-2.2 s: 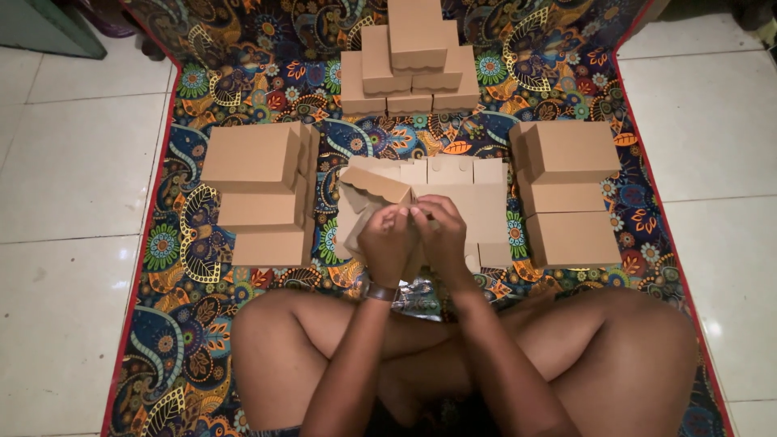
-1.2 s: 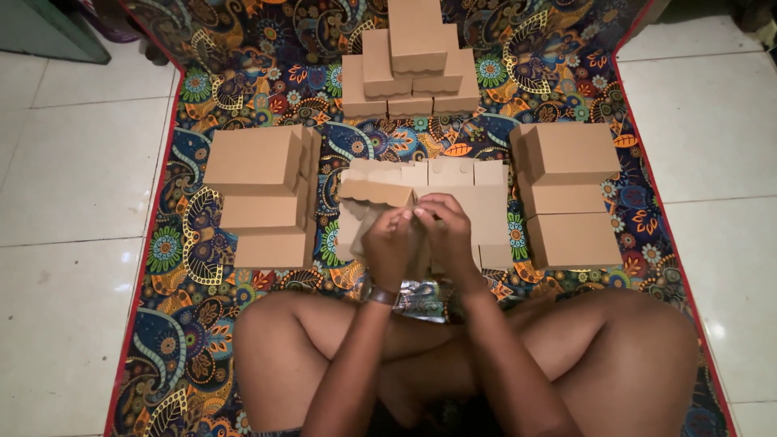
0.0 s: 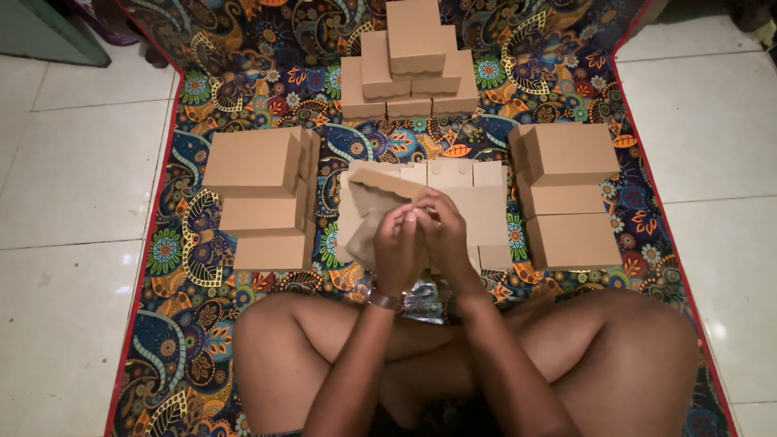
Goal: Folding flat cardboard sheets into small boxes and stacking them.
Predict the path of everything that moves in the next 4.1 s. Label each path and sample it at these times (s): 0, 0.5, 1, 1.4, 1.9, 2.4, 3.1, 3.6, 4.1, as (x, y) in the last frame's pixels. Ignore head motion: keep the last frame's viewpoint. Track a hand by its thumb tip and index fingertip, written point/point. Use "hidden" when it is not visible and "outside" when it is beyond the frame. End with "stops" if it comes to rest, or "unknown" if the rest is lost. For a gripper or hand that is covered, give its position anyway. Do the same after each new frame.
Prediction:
small brown cardboard box: (386, 218) (396, 214) (397, 211) (396, 222) (400, 222) (402, 222) (402, 217) (544, 174) (603, 220)
left hand: (414, 214)/(413, 205) (390, 212)/(374, 196) (365, 208)/(357, 183) (356, 212)/(361, 192) (356, 220)/(364, 201) (365, 232)/(376, 216) (367, 240)/(372, 212) (362, 245)/(365, 235) (376, 248)/(371, 227)
right hand: (413, 210)/(415, 204) (417, 217)/(437, 186) (439, 205)/(432, 174) (437, 214)/(432, 190) (448, 216)/(432, 195) (441, 246)/(428, 219) (422, 216)/(434, 193) (587, 174)/(582, 150) (651, 215)/(644, 201)

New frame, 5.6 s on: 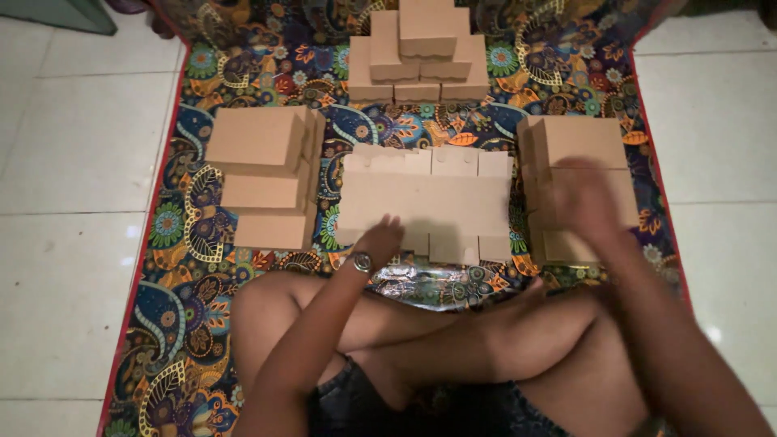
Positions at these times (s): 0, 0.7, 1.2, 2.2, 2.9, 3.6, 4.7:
flat die-cut cardboard sheet: (424, 203) (422, 196) (420, 197) (419, 191) (419, 180) (419, 190) (419, 187)
left hand: (398, 249)/(397, 233) (400, 228)/(397, 227) (411, 248)/(407, 239) (427, 222)/(418, 214) (419, 222)/(413, 215) (391, 237)/(389, 227) (363, 216)/(356, 222)
right hand: (557, 194)/(560, 173) (434, 263)/(446, 256) (446, 234)/(448, 230) (433, 214)/(439, 214) (434, 197)/(431, 195) (423, 213)/(422, 209) (410, 200)/(413, 207)

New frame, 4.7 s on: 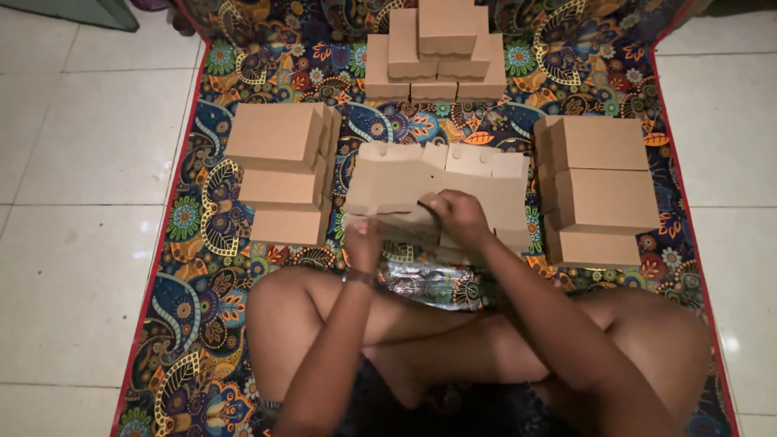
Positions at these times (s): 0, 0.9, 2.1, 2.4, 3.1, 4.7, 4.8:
flat die-cut cardboard sheet: (437, 191) (412, 170) (442, 194) (440, 194) (436, 191) (450, 184) (445, 186)
left hand: (379, 220)/(372, 225) (375, 217)/(364, 223) (443, 235)/(439, 215) (438, 230)/(438, 216) (444, 243)/(437, 232) (421, 241)/(424, 235) (408, 214)/(398, 213)
right hand: (429, 204)/(431, 211) (420, 185)/(421, 191) (459, 263)/(468, 238) (460, 259)/(459, 244) (465, 255)/(469, 240) (450, 231)/(467, 221) (487, 194)/(503, 184)

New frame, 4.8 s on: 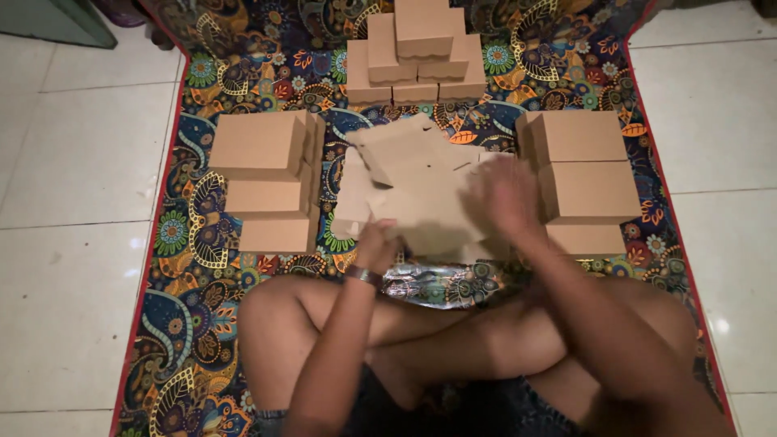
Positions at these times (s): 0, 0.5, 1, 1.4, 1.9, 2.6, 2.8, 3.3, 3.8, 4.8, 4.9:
flat die-cut cardboard sheet: (427, 182) (426, 178) (431, 171) (428, 169) (422, 189) (419, 214) (416, 222) (423, 233) stops
left hand: (391, 211)/(382, 211) (386, 197)/(376, 186) (442, 224)/(425, 201) (429, 223)/(419, 191) (396, 207)/(381, 192) (393, 212)/(387, 207) (379, 206)/(364, 198) (396, 223)/(397, 218) (393, 214)/(397, 206) (401, 197)/(392, 176) (409, 200)/(393, 176)
right hand: (467, 188)/(483, 178) (473, 177)/(477, 177) (432, 227)/(437, 204) (440, 224)/(439, 202) (447, 206)/(467, 196) (441, 210)/(443, 212) (443, 206)/(453, 209) (438, 226)/(438, 206) (442, 212)/(439, 205) (425, 201)/(436, 179) (427, 202)/(437, 179)

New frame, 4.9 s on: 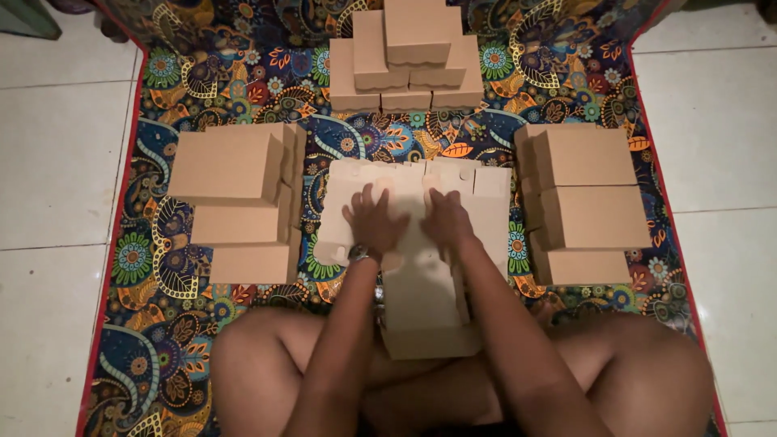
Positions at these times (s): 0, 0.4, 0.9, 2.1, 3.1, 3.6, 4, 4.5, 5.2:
flat die-cut cardboard sheet: (419, 257) (418, 240) (423, 232) (415, 207) (422, 224) (419, 223) (414, 237) (415, 244) (419, 250)
left hand: (404, 217)/(387, 192) (368, 197)/(356, 170) (424, 288)/(418, 270) (402, 274)/(393, 229) (417, 265)/(416, 231) (419, 262)/(409, 228) (384, 293)/(388, 262) (382, 275)/(374, 272) (385, 261)/(380, 249)
right hand: (423, 221)/(433, 195) (465, 197)/(472, 170) (446, 323)/(440, 300) (438, 274)/(423, 243) (441, 253)/(438, 228) (437, 245)/(440, 221) (431, 232)/(435, 224) (472, 213)/(481, 205) (469, 223)/(458, 201)

